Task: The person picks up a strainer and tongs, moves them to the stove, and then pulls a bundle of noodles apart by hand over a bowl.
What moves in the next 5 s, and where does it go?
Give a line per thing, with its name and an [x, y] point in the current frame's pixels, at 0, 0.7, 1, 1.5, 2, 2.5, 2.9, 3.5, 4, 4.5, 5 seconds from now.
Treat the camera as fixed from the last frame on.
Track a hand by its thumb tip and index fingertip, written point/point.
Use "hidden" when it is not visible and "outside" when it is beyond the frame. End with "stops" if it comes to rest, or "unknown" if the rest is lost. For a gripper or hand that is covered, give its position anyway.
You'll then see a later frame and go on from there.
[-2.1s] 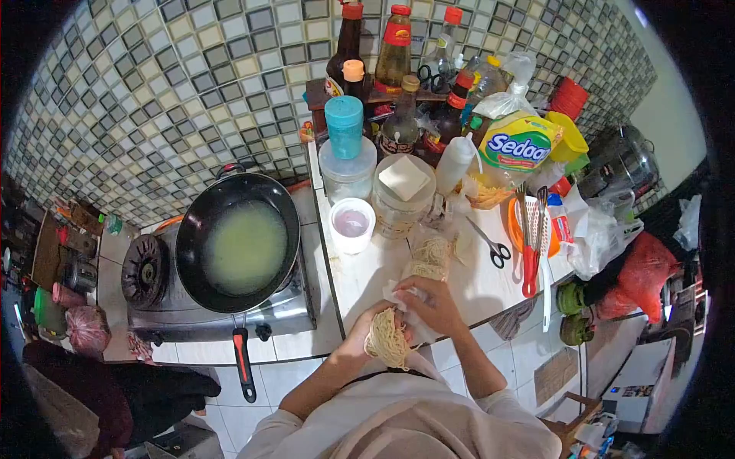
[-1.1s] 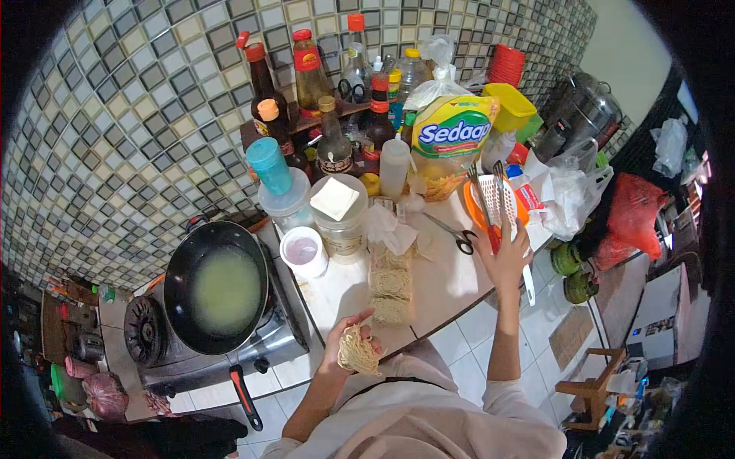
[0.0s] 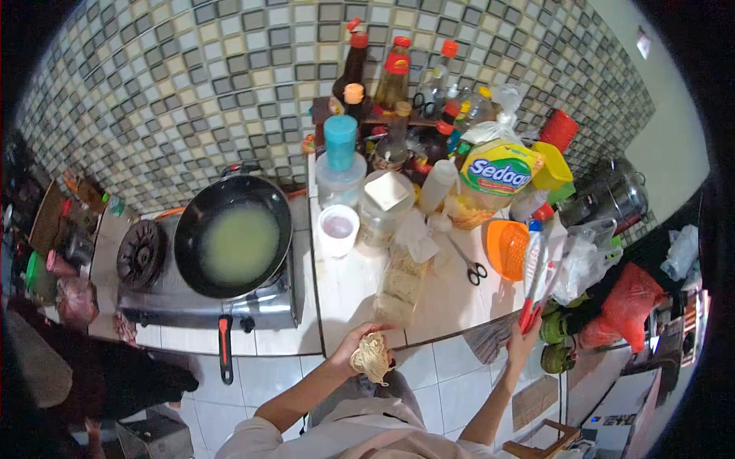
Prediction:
bundle of yellow noodles: [371, 357] [336, 457] outside [165, 401] [176, 363] [181, 357] [183, 353] [180, 372] [231, 397] [382, 416] [490, 329]
white strainer and red-handled tongs: [540, 275] [373, 321] [230, 328] [127, 291] [172, 272] [167, 267] [168, 262] [178, 282] stops
left hand: [375, 326]/[393, 326] [341, 427]/[358, 417] [266, 432]/[284, 433] [152, 371]/[163, 378] [169, 335]/[179, 340] [175, 332]/[184, 336] [173, 328]/[183, 331] [175, 352]/[184, 357] [234, 379]/[238, 387] [385, 396]/[392, 406] [494, 305]/[503, 314]
right hand: [514, 324]/[536, 308] [350, 389]/[379, 354] [244, 389]/[253, 358] [139, 346]/[143, 321] [175, 312]/[182, 295] [171, 300]/[181, 283] [175, 301]/[182, 282] [174, 329]/[175, 310] [281, 391]/[279, 384] [447, 400]/[457, 389] [520, 307]/[536, 295]

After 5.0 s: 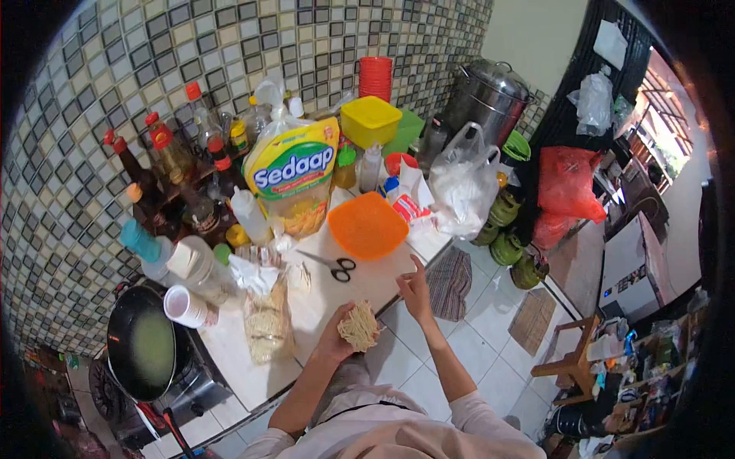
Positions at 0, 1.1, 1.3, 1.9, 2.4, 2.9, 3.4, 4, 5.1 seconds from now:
bundle of yellow noodles: [358, 327] [373, 215] [370, 223] [370, 241] [375, 237] [377, 231] [372, 234] [374, 232] [363, 219]
orange plastic bowl: [367, 226] [384, 247] [378, 245] stops
left hand: [347, 302]/[367, 303] [378, 212]/[363, 198] [379, 224]/[360, 201] [377, 250]/[357, 208] [378, 239]/[369, 216] [386, 245]/[377, 225] [379, 236]/[371, 220] [375, 234]/[368, 219] [372, 230]/[365, 202]
right hand: [402, 279]/[414, 256] [410, 262]/[408, 250] [424, 237]/[427, 220] [379, 249]/[382, 235] [393, 233]/[388, 230] [388, 233]/[386, 223] [391, 233]/[386, 227] [394, 235]/[393, 224] [398, 233]/[399, 224]

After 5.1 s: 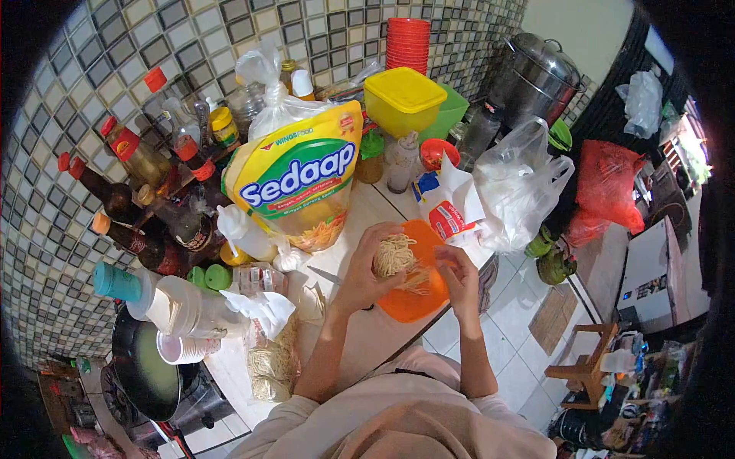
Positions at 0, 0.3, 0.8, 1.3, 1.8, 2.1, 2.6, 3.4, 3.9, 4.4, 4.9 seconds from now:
bundle of yellow noodles: [395, 256] [407, 262] [427, 271] [437, 272] [429, 278] [425, 280] [428, 273] [434, 271] [455, 262] [463, 254] [468, 242]
left hand: [407, 272]/[399, 232] [419, 280]/[411, 236] [431, 288]/[431, 244] [432, 294]/[419, 237] [407, 262]/[408, 256] [416, 266]/[416, 261] [394, 248]/[396, 246] [402, 263]/[402, 250] [391, 259]/[399, 248] [401, 267]/[402, 260] [392, 251]/[389, 245]
right hand: [438, 264]/[439, 250] [421, 278]/[427, 247] [422, 285]/[433, 248] [441, 291]/[446, 242] [434, 299]/[444, 241] [430, 303]/[435, 247] [438, 290]/[445, 244] [448, 286]/[455, 241] [477, 274]/[484, 232] [494, 254]/[491, 224] [509, 238]/[497, 204]

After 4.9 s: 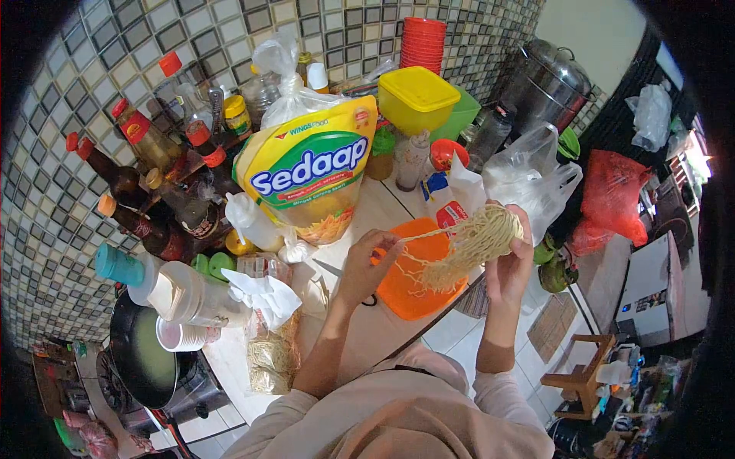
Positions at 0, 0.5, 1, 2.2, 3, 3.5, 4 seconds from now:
bundle of yellow noodles: [477, 241] [468, 257] [465, 275] [431, 309] stops
crumpled white tissue: [265, 296] [265, 296] [265, 296] [273, 301] [401, 230] [392, 255] [403, 266]
left hand: [401, 246]/[397, 241] [405, 250]/[408, 252] [440, 287]/[430, 240] [447, 324]/[449, 292] stops
right hand: [518, 238]/[507, 205] [500, 256]/[491, 225] [493, 278]/[483, 249] [304, 310]/[294, 297] [410, 245]/[402, 222] [406, 261]/[398, 251] [407, 272]/[399, 262]

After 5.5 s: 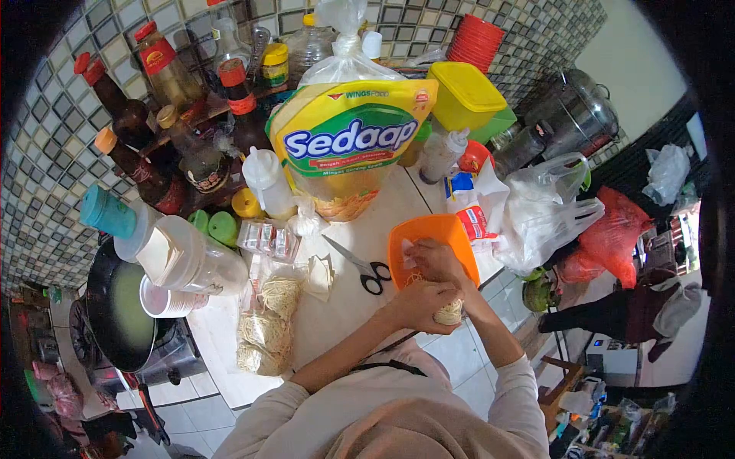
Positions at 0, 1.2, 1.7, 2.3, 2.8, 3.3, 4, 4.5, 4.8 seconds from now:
bundle of yellow noodles: [446, 309] [447, 307] [446, 299] [442, 241] [428, 234] [432, 223] [447, 237] [433, 232] [447, 244]
crumpled white tissue: [410, 255] [391, 235] [343, 254] stops
left hand: [454, 325]/[462, 298] [454, 325]/[460, 295] [454, 317]/[459, 289] [456, 248]/[438, 214] [450, 244]/[424, 208] [452, 236]/[426, 199] [463, 261]/[451, 217] [455, 252]/[440, 217] [468, 264]/[458, 229]
right hand: [417, 254]/[411, 248] [387, 250]/[382, 241] [389, 240]/[372, 221] [425, 285]/[436, 246] [437, 274]/[438, 257] [452, 269]/[458, 254] [458, 268]/[465, 250] [467, 270]/[466, 261] [433, 286]/[446, 253]

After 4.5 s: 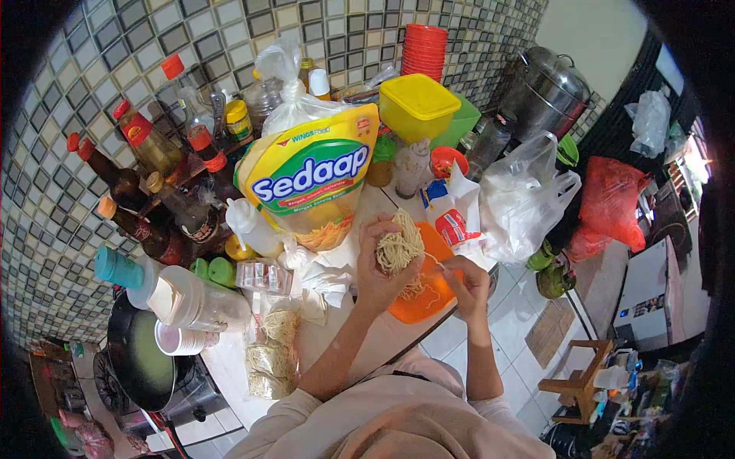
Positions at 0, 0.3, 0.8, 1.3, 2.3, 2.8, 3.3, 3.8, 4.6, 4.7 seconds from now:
bundle of yellow noodles: [399, 244] [414, 253] [412, 252] [422, 253] [419, 259] [414, 255] [406, 253] [413, 259] [397, 252] [394, 252]
left hand: [420, 260]/[397, 230] [436, 268]/[418, 237] [431, 260]/[406, 227] [401, 250]/[408, 225] [430, 283]/[417, 234] [419, 267]/[400, 236] [421, 263]/[399, 230] [417, 259]/[405, 233] [377, 233]/[363, 225] [375, 233]/[359, 224]
right hand: [443, 273]/[442, 266] [412, 295]/[420, 261] [425, 270]/[422, 263] [444, 258]/[436, 243] [435, 274]/[432, 246] [447, 268]/[457, 257] [438, 278]/[454, 241] [427, 276]/[429, 249] [448, 271]/[457, 258] [442, 280]/[453, 263]

